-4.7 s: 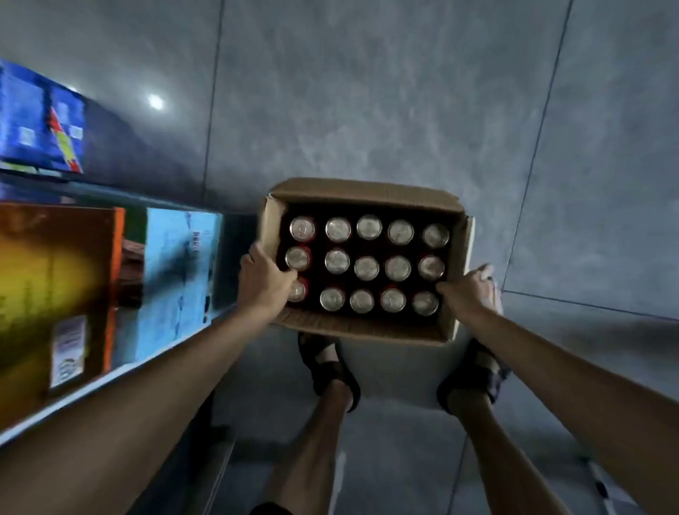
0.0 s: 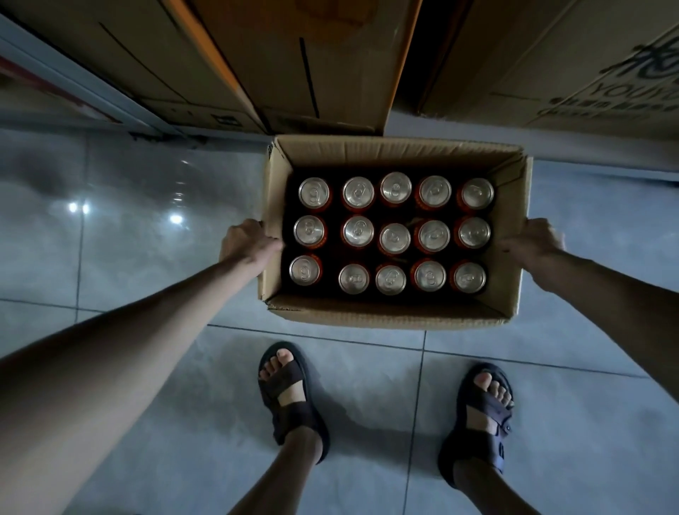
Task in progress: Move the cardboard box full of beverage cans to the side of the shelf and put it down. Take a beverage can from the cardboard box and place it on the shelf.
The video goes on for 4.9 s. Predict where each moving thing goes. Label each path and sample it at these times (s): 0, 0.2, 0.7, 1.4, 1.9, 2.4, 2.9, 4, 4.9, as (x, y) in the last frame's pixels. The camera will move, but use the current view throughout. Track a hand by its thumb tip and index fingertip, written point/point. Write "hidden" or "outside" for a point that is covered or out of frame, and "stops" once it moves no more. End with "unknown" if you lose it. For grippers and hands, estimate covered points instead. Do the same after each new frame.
red beverage can: (306, 270) (306, 270) (306, 270) (301, 265) (382, 230) hidden hidden hidden hidden
left hand: (276, 246)/(268, 246) (270, 261)/(267, 253) (272, 245)/(272, 225) (272, 243)/(266, 231) (292, 410)/(386, 177) unknown
right hand: (500, 242)/(509, 236) (476, 260)/(501, 233) (312, 288)/(329, 264) (288, 270)/(316, 257) (498, 212)/(448, 240) unknown

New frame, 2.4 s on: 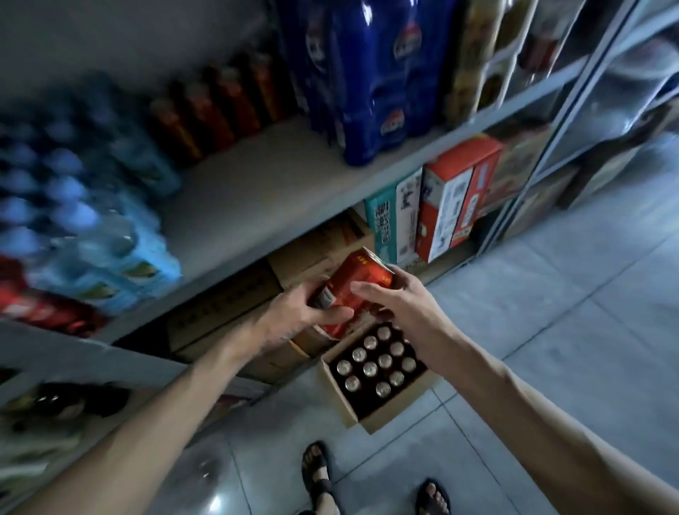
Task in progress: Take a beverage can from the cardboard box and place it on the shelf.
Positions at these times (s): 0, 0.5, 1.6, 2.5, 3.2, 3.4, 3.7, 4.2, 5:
red beverage can: (350, 292) (203, 252) (258, 154) (186, 145) (186, 147) (182, 144) (185, 149) stops
left hand: (354, 322)/(354, 287) (228, 312)/(217, 231) (259, 240)/(226, 205) (253, 252)/(227, 209) (253, 252)/(227, 209) (255, 252)/(227, 212) (256, 254)/(233, 213) (323, 289)/(333, 280) (349, 390)/(325, 381)
right hand: (350, 293)/(356, 277) (156, 256)/(203, 189) (235, 165)/(254, 140) (174, 166)/(189, 134) (171, 169)/(195, 139) (169, 154)/(199, 134) (269, 197)/(262, 194) (385, 336)/(381, 336) (375, 400)/(379, 383)

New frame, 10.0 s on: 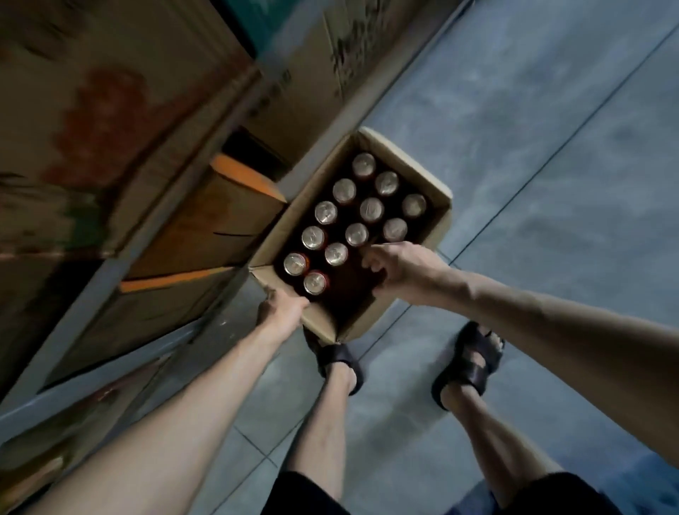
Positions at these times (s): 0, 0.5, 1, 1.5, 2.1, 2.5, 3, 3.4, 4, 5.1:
red beverage can: (316, 282) (312, 280) (317, 287) (380, 188) hidden hidden hidden hidden hidden hidden
left hand: (312, 300)/(291, 301) (307, 294)/(282, 293) (299, 300)/(265, 276) (408, 248)/(338, 165) unknown
right hand: (375, 290)/(359, 263) (311, 288)/(300, 284) (328, 296)/(322, 288) (398, 140)/(383, 129) unknown

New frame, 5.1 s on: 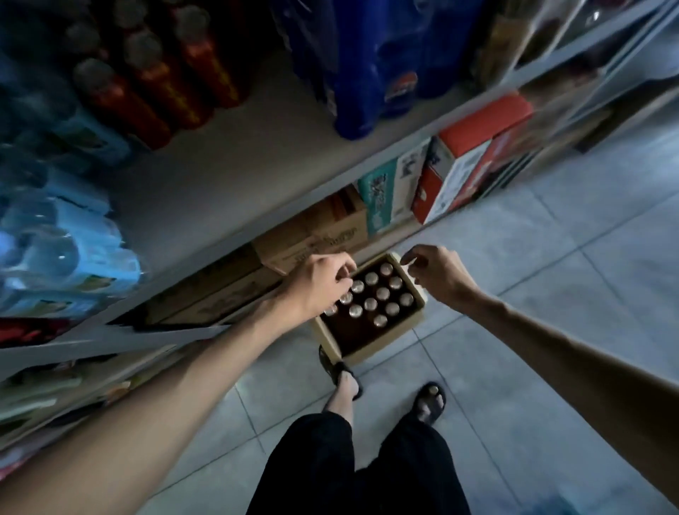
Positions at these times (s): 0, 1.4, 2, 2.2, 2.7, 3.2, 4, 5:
red beverage can: (380, 320) (379, 320) (383, 304) (400, 285) (445, 243) (319, 186) (252, 80) (254, 49)
left hand: (348, 280)/(353, 271) (347, 333)/(335, 332) (380, 323)/(370, 290) (399, 304)/(391, 277) (467, 275)/(453, 247) (331, 228)/(325, 176) (252, 227)/(206, 177) (252, 229)/(209, 181)
right hand: (413, 271)/(405, 271) (378, 326)/(375, 306) (391, 301)/(394, 300) (415, 282)/(410, 284) (474, 219)/(461, 225) (291, 124)/(313, 140) (245, 57)/(238, 30) (254, 58)/(254, 48)

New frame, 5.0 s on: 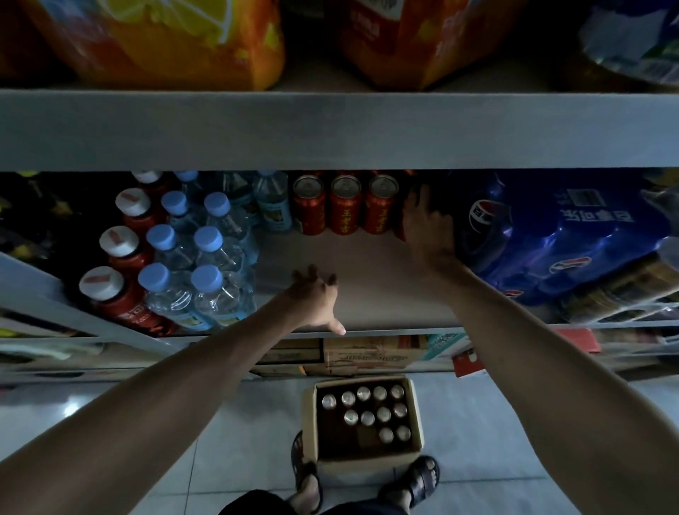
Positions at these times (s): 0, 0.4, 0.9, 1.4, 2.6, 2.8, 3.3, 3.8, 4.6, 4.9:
red beverage can: (351, 417) (351, 417) (351, 417) (351, 417) (350, 421) (352, 427) (423, 465) outside (322, 309) (326, 261)
left hand: (346, 332)/(329, 275) (344, 332)/(331, 274) (344, 330)/(332, 273) (390, 418)/(403, 408) (311, 424)/(310, 388) (318, 429)/(323, 392) (413, 494)/(415, 460) outside/(469, 493) (324, 350)/(332, 309) (314, 330)/(298, 284)
right hand: (413, 224)/(413, 215) (416, 214)/(420, 187) (409, 309)/(400, 296) (435, 442)/(425, 433) (347, 429)/(350, 420) (345, 431)/(360, 422) (437, 477)/(433, 446) outside/(485, 439) (314, 318)/(341, 274) (315, 274)/(328, 232)

